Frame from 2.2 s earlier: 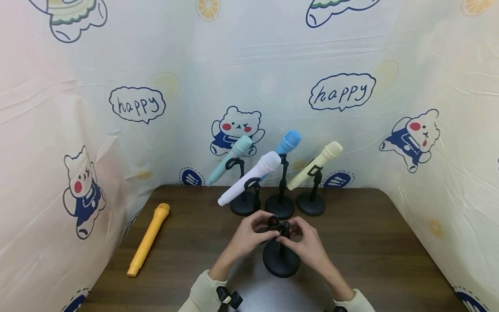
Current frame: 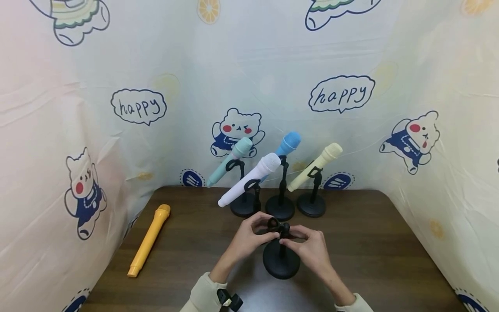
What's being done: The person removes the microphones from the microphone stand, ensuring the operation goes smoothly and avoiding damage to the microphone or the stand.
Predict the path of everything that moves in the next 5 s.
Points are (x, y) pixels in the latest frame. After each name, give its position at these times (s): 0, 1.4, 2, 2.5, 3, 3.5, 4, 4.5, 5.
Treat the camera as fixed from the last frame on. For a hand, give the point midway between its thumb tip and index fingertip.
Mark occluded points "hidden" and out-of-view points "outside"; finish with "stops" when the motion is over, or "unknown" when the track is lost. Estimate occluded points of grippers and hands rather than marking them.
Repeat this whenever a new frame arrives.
black microphone stand: (282, 251) (283, 250) (300, 244) (314, 238) (327, 232) (340, 227) (354, 226) (369, 223) (383, 221)
black microphone stand: (257, 205) (257, 205) (257, 205) (257, 205) (258, 216) (257, 215) stops
left hand: (270, 227) (271, 226) (275, 222) (255, 210) (248, 202) (252, 196) stops
right hand: (275, 237) (276, 239) (294, 230) (311, 224) (328, 218) (345, 214) (360, 211) (378, 208) (391, 209)

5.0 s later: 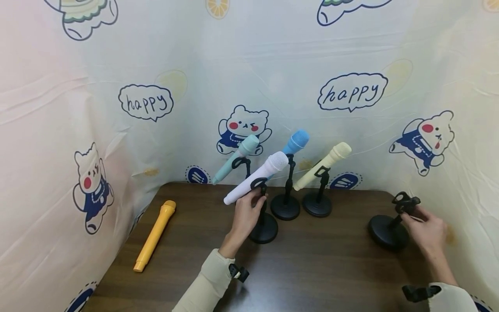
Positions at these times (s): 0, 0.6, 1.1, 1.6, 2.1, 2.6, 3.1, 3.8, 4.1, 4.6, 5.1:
black microphone stand: (393, 224) (402, 224) stops
black microphone stand: (264, 217) (264, 218) (267, 218) (265, 220) (266, 223) (268, 228) (282, 235) (295, 242) stops
white toy microphone: (256, 178) (255, 178) (257, 178) (256, 178) (257, 181) (264, 186) (277, 191) (290, 196) (292, 196) stops
left hand: (259, 195) (259, 196) (260, 195) (260, 195) (261, 199) (267, 205) (280, 210) (291, 214) (293, 215) (287, 217) (277, 204)
right hand: (400, 211) (410, 211) (409, 211) (409, 212) (413, 212) (387, 221) (335, 221) (288, 227) (285, 228) stops

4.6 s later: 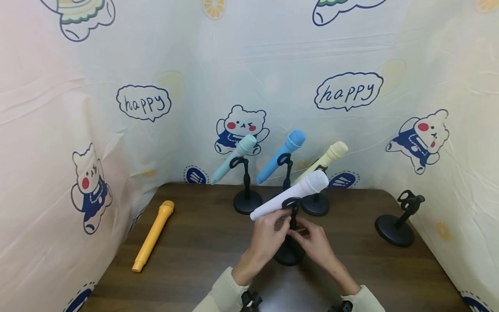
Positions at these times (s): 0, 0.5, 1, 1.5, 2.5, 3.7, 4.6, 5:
white toy microphone: (289, 195) (291, 194) (288, 194) (289, 193) (284, 192) (279, 198) stops
left hand: (284, 216) (274, 203) (286, 195) (286, 194) (279, 194) (275, 200) (277, 189) (277, 188)

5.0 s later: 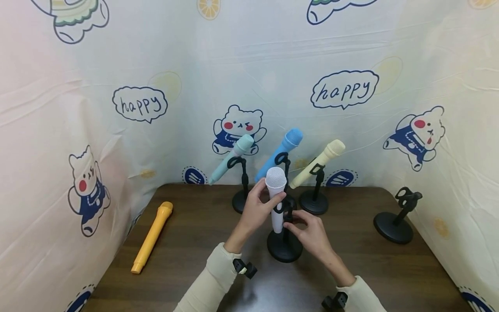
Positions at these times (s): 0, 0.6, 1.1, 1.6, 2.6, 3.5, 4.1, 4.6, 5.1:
white toy microphone: (277, 197) (277, 197) (277, 196) (276, 190) (276, 181) (274, 172) (267, 162) (259, 160) (245, 163)
left hand: (275, 187) (275, 187) (275, 187) (273, 177) (275, 166) (271, 153) (261, 143) (251, 140) (241, 141)

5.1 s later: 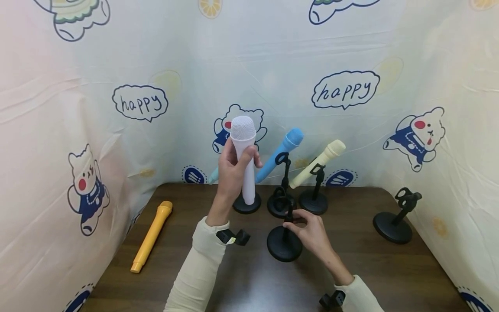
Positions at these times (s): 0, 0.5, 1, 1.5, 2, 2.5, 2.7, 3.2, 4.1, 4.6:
white toy microphone: (246, 163) (229, 170) (215, 177) (204, 189) (191, 199) (180, 208) (178, 211) (172, 217) (169, 227) (169, 231)
left hand: (242, 141) (229, 147) (215, 157) (204, 168) (193, 180) (184, 186) (180, 189) (171, 200) (166, 220) (166, 223)

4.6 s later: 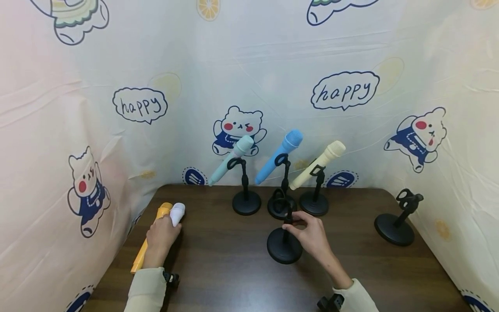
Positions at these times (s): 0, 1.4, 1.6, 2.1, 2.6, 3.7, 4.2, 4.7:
left hand: (166, 225) (165, 223) (165, 222) (184, 210) (250, 202) (276, 201) stops

